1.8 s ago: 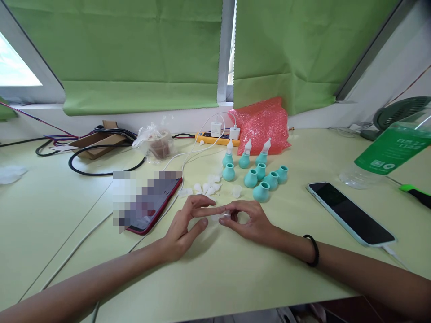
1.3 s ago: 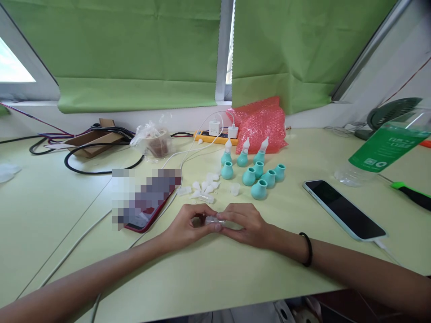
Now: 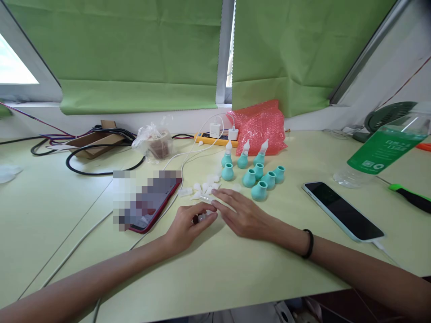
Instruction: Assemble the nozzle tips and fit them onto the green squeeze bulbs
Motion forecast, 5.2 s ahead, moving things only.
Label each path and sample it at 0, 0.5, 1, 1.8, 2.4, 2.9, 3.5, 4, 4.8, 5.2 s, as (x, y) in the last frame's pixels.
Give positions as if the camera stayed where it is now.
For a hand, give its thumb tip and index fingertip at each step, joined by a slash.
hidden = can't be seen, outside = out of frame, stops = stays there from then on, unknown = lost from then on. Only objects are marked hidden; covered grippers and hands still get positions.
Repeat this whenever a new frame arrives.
green squeeze bulb: (259, 191) (254, 190) (251, 194) (232, 231) (237, 220) (237, 225) (236, 225) (243, 208) (239, 215) (238, 220)
clear plastic nozzle connector: (205, 216) (209, 208) (208, 211) (212, 220) (218, 217) (218, 226) (221, 232) (230, 203) (221, 212) (220, 216)
white pointed nozzle tip: hidden hidden hidden hidden hidden hidden hidden (198, 193) (209, 209) (208, 214)
left hand: (215, 215)/(215, 213) (213, 212)/(214, 203) (213, 215)/(212, 207) (214, 221)/(219, 213) (218, 224)/(219, 212) (220, 232)/(220, 228) (223, 238)/(226, 224) (202, 198)/(205, 191) (212, 215)/(212, 206) (209, 222)/(212, 211)
right hand: (229, 208)/(216, 198) (249, 185)/(251, 179) (245, 202)/(243, 187) (227, 239)/(214, 220) (227, 227)/(226, 211) (232, 227)/(226, 221) (227, 245)/(225, 226) (230, 212)/(227, 203) (226, 219)/(223, 208) (226, 227)/(221, 215)

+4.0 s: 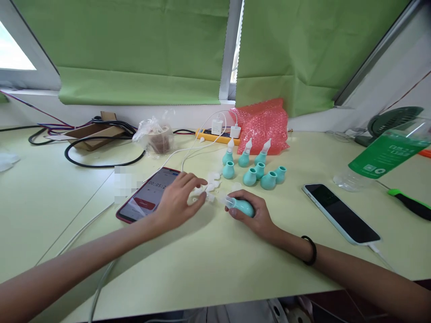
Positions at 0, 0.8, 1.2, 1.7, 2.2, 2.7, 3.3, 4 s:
green squeeze bulb: (244, 207) (239, 214) (239, 219) (239, 221) (240, 227) (242, 216) (249, 203) (253, 211)
clear plastic nozzle connector: (230, 202) (221, 210) (220, 215) (221, 217) (221, 224) (225, 211) (238, 193) (240, 198)
white pointed nozzle tip: (199, 190) (210, 207) (208, 212) (207, 216) (208, 222) (213, 207) (229, 186) (229, 190)
left hand: (203, 196)/(206, 188) (212, 213)/(213, 204) (209, 219)/(212, 209) (211, 221)/(211, 219) (213, 232)/(212, 225) (222, 211)/(220, 208) (232, 175)/(238, 185) (235, 180)/(241, 185)
right hand: (230, 210)/(228, 201) (226, 217)/(223, 206) (226, 225)/(221, 214) (226, 227)/(222, 215) (227, 233)/(223, 220) (226, 221)/(226, 214) (238, 199)/(237, 197) (241, 205)/(239, 202)

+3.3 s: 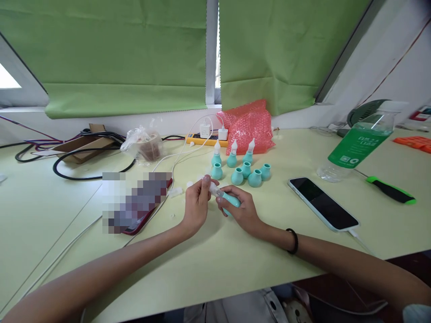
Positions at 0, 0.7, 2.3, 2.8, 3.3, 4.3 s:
green squeeze bulb: (230, 202) (232, 207) (268, 161) stops
white pointed nozzle tip: (213, 188) (212, 190) hidden (274, 147) stops
left hand: (211, 177)/(220, 186) (212, 181)/(222, 186) (177, 217)/(179, 224) (178, 213)/(187, 214) (205, 205)/(212, 207) (209, 205)/(214, 199)
right hand: (218, 198)/(219, 197) (220, 204)/(221, 201) (290, 149)/(293, 137) unknown

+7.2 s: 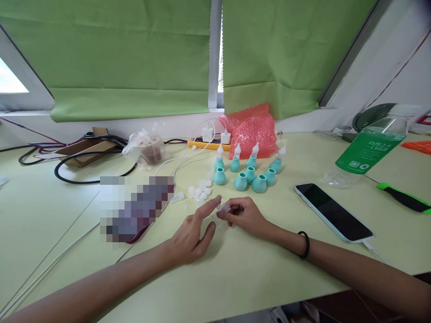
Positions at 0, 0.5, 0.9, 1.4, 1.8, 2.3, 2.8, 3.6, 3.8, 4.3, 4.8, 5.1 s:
green squeeze bulb: (240, 182) (240, 182) (240, 182) (240, 182) (240, 182) (240, 182) (240, 182) (240, 182) (240, 182) (237, 184) (203, 214) (201, 216)
clear plastic nozzle connector: (223, 210) (224, 208) (219, 218) (219, 222) (220, 219) (220, 222) (247, 167) (243, 169) (243, 170) (243, 171) (224, 203) (224, 210)
left hand: (212, 227)/(220, 202) (214, 221)/(214, 199) (223, 225)/(218, 227) (225, 231)/(225, 225) (222, 225)/(226, 223) (223, 222)/(227, 225) (210, 214)/(218, 207) (213, 220)/(220, 214) (213, 223)/(221, 215) (213, 221)/(220, 213) (213, 216)/(214, 210) (216, 220)/(214, 216)
right hand: (218, 216)/(224, 218) (220, 215)/(217, 204) (220, 228)/(212, 213) (221, 230)/(211, 217) (220, 228)/(212, 214) (221, 234)/(212, 220) (245, 164)/(248, 171) (240, 171)/(245, 174) (240, 171)/(245, 175) (240, 172)/(246, 176) (224, 213)/(222, 205) (228, 217)/(219, 203)

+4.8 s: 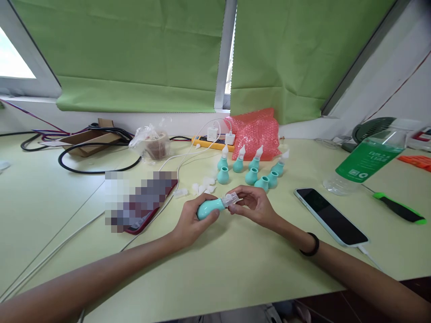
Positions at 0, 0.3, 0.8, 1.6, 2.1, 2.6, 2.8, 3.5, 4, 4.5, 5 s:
green squeeze bulb: (209, 208) (207, 210) (207, 210) (213, 221) (220, 239) (217, 227) (213, 217) (208, 213) (210, 217) (209, 217) (238, 176)
clear plastic nozzle connector: (230, 199) (229, 206) (229, 207) (230, 217) (238, 236) (232, 221) (229, 211) (225, 207) (226, 212) (225, 211) (240, 163)
white pointed nozzle tip: hidden hidden hidden hidden hidden (206, 190) (216, 187) (234, 206) (235, 211) (234, 208) (242, 153)
left hand: (219, 211)/(219, 206) (222, 215)/(219, 211) (223, 213)/(217, 215) (229, 226)/(228, 219) (230, 246)/(233, 230) (225, 230)/(227, 221) (223, 221)/(223, 211) (224, 215)/(223, 210) (225, 219)/(224, 213) (225, 219)/(224, 210) (216, 215)/(221, 217)
right hand: (230, 209)/(228, 201) (233, 213)/(225, 199) (231, 215)/(235, 214) (232, 222)/(238, 228) (208, 207)/(200, 198) (212, 197)/(208, 196) (218, 191)/(217, 189) (240, 209)/(232, 203) (242, 215)/(234, 210) (239, 212)/(233, 208) (241, 153)/(244, 162)

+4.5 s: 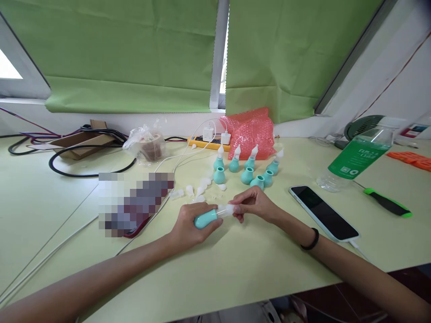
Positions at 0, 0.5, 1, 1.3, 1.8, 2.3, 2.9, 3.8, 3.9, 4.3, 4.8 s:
green squeeze bulb: (205, 218) (234, 176) stops
clear plastic nozzle connector: (222, 212) (236, 164) stops
white pointed nozzle tip: (230, 209) (237, 154) stops
clear plastic nozzle connector: hidden hidden hidden hidden (205, 182) (205, 179) (216, 209) (219, 207) stops
left hand: (222, 220)/(221, 212) (212, 216)/(218, 219) (218, 234)/(219, 234) (218, 232)/(218, 233) (213, 208)/(217, 206) (207, 212)/(207, 218) (210, 205)/(209, 198) (216, 210)/(220, 203) (217, 209)/(221, 203) (213, 209)/(224, 202) (211, 210)/(224, 204)
right hand: (235, 212)/(229, 209) (236, 154)/(240, 162) (207, 195)/(205, 191) (219, 199)/(218, 203) (213, 207)/(212, 203) (200, 186)/(202, 171) (222, 209)/(221, 205) (220, 215)/(219, 206) (220, 215)/(219, 206) (222, 213)/(222, 206) (223, 213)/(224, 207)

